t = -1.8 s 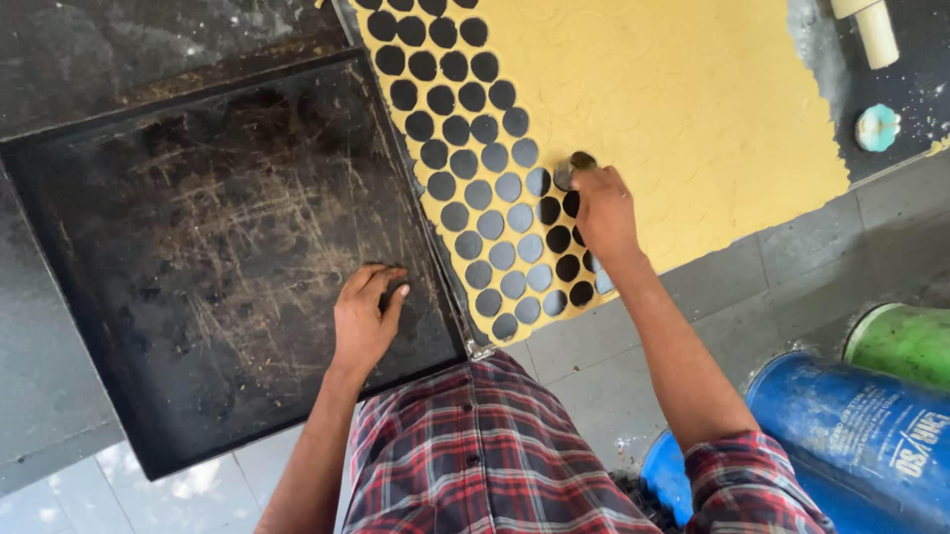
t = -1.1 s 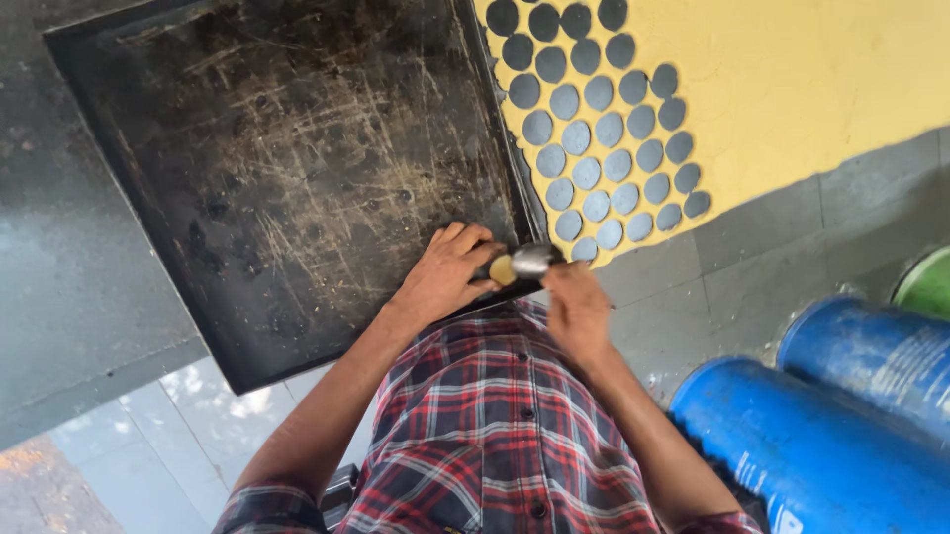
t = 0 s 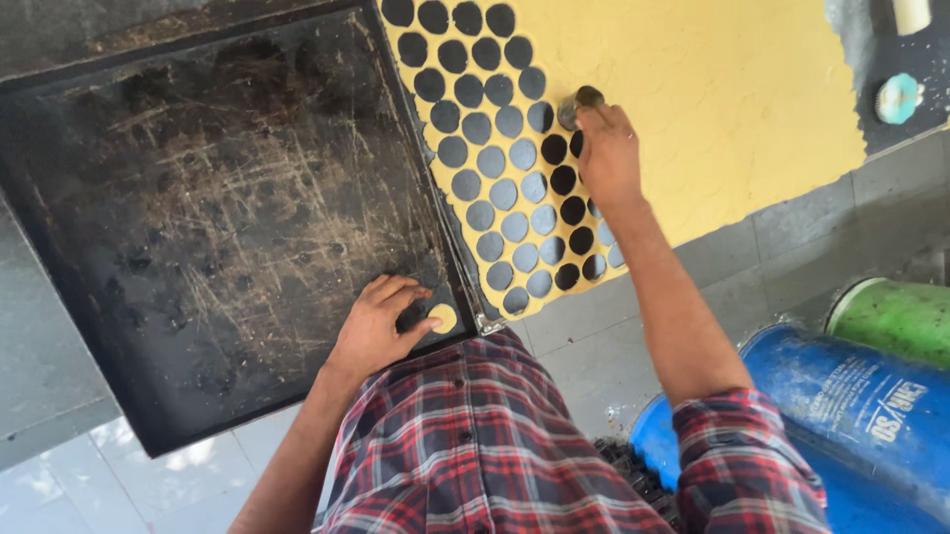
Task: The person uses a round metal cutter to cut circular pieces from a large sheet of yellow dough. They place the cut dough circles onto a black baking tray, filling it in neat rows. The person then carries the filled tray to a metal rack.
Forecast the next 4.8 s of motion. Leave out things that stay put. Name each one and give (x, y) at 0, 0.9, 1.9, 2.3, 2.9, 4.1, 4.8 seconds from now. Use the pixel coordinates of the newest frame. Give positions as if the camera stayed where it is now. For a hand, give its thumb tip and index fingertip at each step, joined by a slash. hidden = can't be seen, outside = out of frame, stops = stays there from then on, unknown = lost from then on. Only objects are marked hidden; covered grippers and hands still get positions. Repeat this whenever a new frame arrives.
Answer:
round metal cutter: (580, 107) (555, 205) (493, 181) (464, 211) (538, 37) (547, 15) (424, 95)
yellow dough circle: hidden (420, 282) (385, 293) stops
yellow dough circle: hidden hidden (462, 192) (390, 237) (373, 251) stops
left hand: (438, 323)/(426, 296) (428, 303)/(421, 268) (398, 275)/(388, 232) (408, 256)/(395, 221) (395, 250)/(377, 217) (375, 214)/(354, 181) (360, 183)/(334, 138)
right hand: (588, 126)/(577, 114) (567, 229)/(566, 227) (517, 190)/(508, 199) (485, 229)/(480, 220) (547, 57)/(536, 48) (553, 33)/(548, 25) (449, 106)/(440, 110)

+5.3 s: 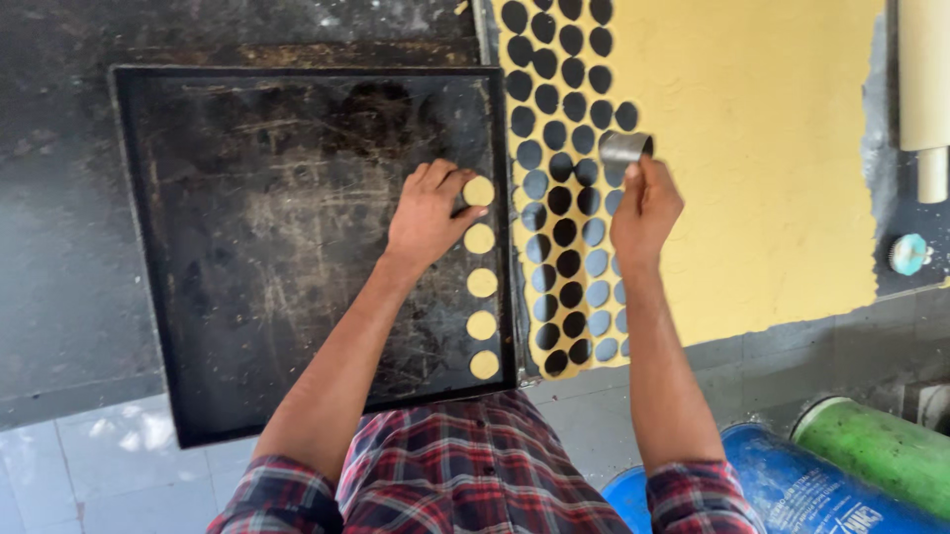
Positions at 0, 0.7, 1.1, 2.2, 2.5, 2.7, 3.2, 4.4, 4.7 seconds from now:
round metal cutter: (625, 147) (643, 98) (495, 144) (638, 71) (491, 112) (563, 98) (667, 19) (529, 351) (587, 314)
yellow dough circle: hidden (629, 92) (472, 158) (487, 153) stops
yellow dough circle: hidden hidden hidden (622, 69) (471, 119) (477, 118) (487, 106) stops
left hand: (482, 210)/(471, 174) (471, 182)/(467, 154) (468, 178)/(458, 133) (470, 147)/(473, 114) (476, 146)/(462, 102) (473, 141)/(466, 103) (456, 134)/(467, 94) (432, 403)/(447, 369) (434, 384)/(448, 353)
right hand: (633, 168)/(629, 162) (664, 91)/(652, 91) (514, 160)/(507, 153) (666, 70)/(650, 68) (519, 125)/(511, 115) (581, 124)/(572, 110) (673, 40)/(665, 33) (545, 371)/(542, 366) (602, 330)/(595, 319)

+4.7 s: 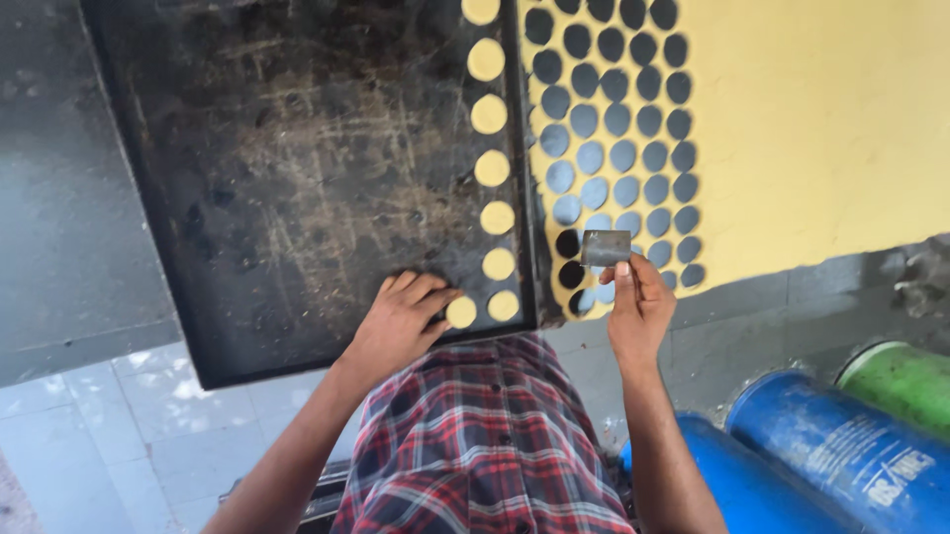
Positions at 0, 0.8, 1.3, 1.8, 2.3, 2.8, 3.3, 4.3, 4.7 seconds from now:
round metal cutter: (606, 248) outside (553, 135) (531, 262) (532, 255) (674, 42) outside (410, 289) (487, 256)
yellow dough circle: hidden hidden (528, 150) (449, 318) (418, 324) (434, 327) stops
yellow dough circle: hidden hidden hidden hidden hidden hidden hidden (368, 322) (353, 338)
left hand: (447, 327)/(460, 294) (409, 316)/(429, 293) (418, 320)/(412, 284) (435, 348)/(438, 292) (417, 347)/(416, 309) (405, 351)/(410, 311) (385, 340)/(384, 314) (358, 355)/(355, 307) (362, 357)/(357, 315)
right hand: (622, 263)/(615, 252) outside (571, 133)/(576, 155) (550, 274)/(541, 265) (552, 267)/(539, 257) (692, 63)/(679, 65) outside (438, 305)/(435, 306) (503, 263)/(491, 255)

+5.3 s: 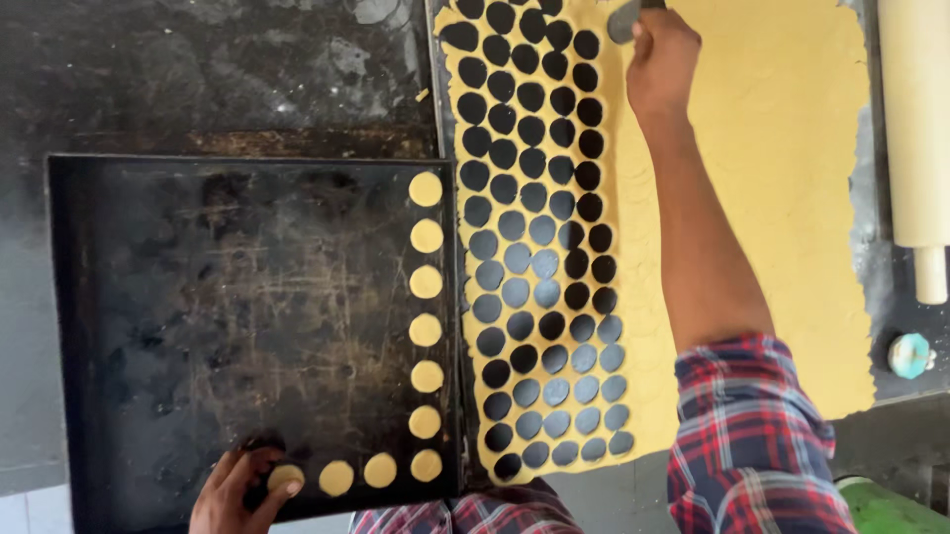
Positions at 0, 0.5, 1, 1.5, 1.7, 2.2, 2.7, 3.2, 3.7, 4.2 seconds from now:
round metal cutter: (632, 18) (591, 17) (524, 150) (269, 419) (342, 385) (645, 390) (678, 401) (662, 388) (234, 434) (440, 394)
yellow dough circle: hidden hidden (513, 148) (231, 444) (225, 450) (239, 473) stops
yellow dough circle: hidden hidden hidden hidden hidden hidden hidden (653, 384) (466, 419) (187, 471)
left hand: (296, 479)/(276, 453) (301, 493)/(277, 478) (229, 485)/(231, 468) (230, 462)/(225, 420) (229, 470)/(232, 421) (236, 443)/(229, 436) (232, 410)/(222, 406) (233, 432)/(232, 414) (196, 471)/(188, 435) (212, 482)/(196, 439)
right hand: (641, 24)/(643, 28) (610, 29)/(601, 29) (550, 144)/(540, 143) (296, 429)/(287, 418) (357, 396)/(354, 384) (653, 409)/(651, 403) (676, 420)/(677, 407) (685, 393)/(678, 395) (267, 445)/(262, 434) (453, 408)/(446, 398)

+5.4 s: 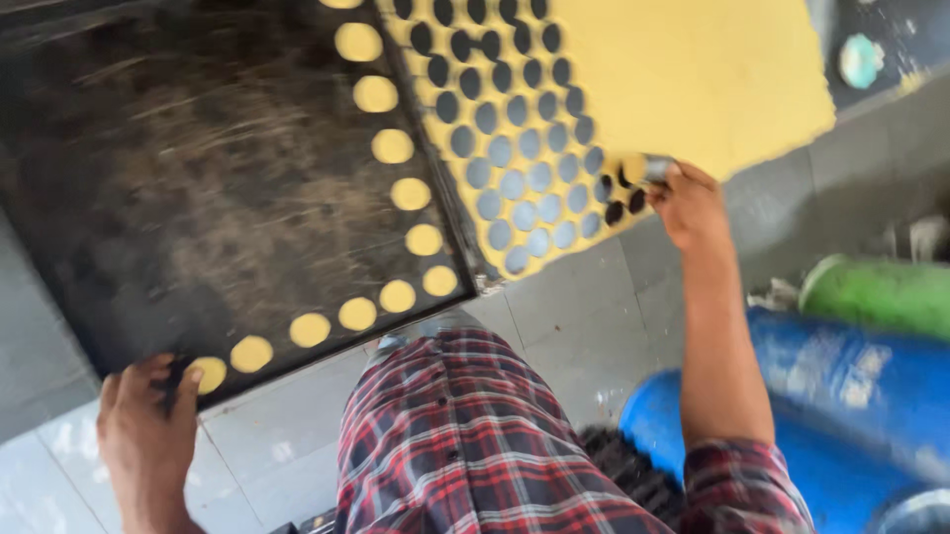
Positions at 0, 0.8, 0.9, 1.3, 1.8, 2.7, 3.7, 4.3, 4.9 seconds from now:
round metal cutter: (650, 169) (213, 303) (279, 280) (592, 199) (643, 176) (434, 256) (617, 178) (387, 263) (629, 138)
yellow dough circle: (632, 168) (117, 377) (126, 380) (127, 447) stops
yellow dough circle: hidden hidden hidden hidden hidden hidden (601, 174) (320, 291) (322, 324)
left hand: (195, 375)/(167, 368) (140, 384)/(117, 345) (162, 375)/(130, 344) (181, 382)/(159, 360) (168, 365)/(126, 355) (376, 310)/(368, 265) (322, 319)/(324, 289) (324, 330)/(312, 286) (315, 345)/(304, 307)
right hand: (670, 166)/(664, 159) (238, 309)/(233, 301) (294, 281)/(290, 276) (605, 217)/(601, 223) (646, 193)/(642, 185) (457, 278)/(451, 274) (639, 171)/(626, 177) (410, 288)/(403, 280) (635, 161)/(629, 152)

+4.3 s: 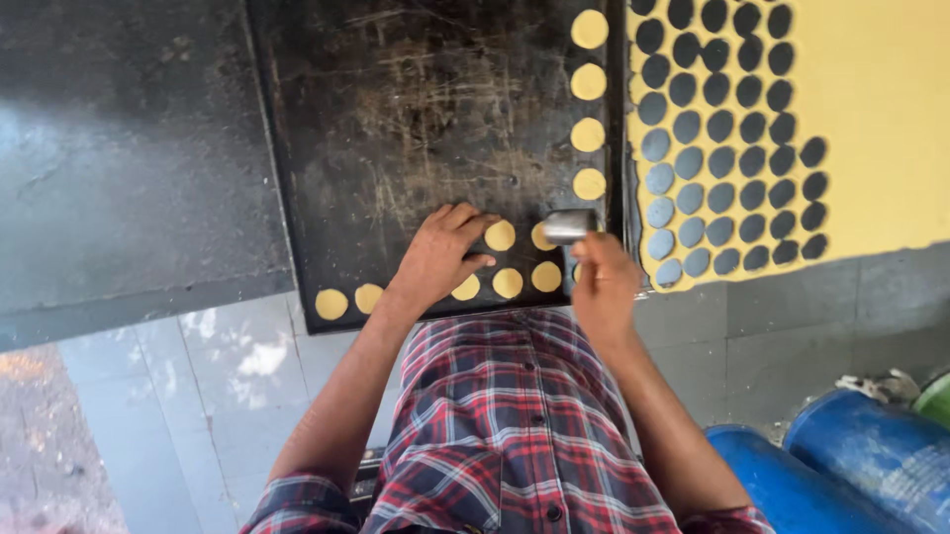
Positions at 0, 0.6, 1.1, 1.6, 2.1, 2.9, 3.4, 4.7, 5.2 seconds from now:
round metal cutter: (570, 225) (850, 169) (817, 177) (471, 245) (780, 167) (721, 164) (439, 236) (690, 139) (396, 230)
yellow dough circle: (500, 234) (489, 263) stops
yellow dough circle: hidden hidden (798, 170) (448, 257) (444, 266) (444, 266) (444, 266) (444, 266) hidden
yellow dough circle: hidden hidden hidden hidden hidden (703, 161) (394, 258) stops
yellow dough circle: hidden hidden hidden hidden hidden hidden hidden (672, 137) (352, 260)
left hand: (491, 270)/(495, 228) (479, 281)/(480, 245) (461, 279)/(470, 242) (440, 279)/(440, 240) (441, 282)/(438, 248) (401, 267)/(412, 238) (398, 282)/(391, 244) (354, 268)/(360, 244) (353, 282)/(344, 245)
right hand: (584, 254)/(579, 245) (847, 194)/(844, 183) (842, 178)/(830, 179) (493, 265)/(484, 254) (787, 188)/(779, 195) (751, 164)/(736, 161) (463, 254)/(455, 249) (719, 139)/(707, 134) (424, 243)/(412, 237)

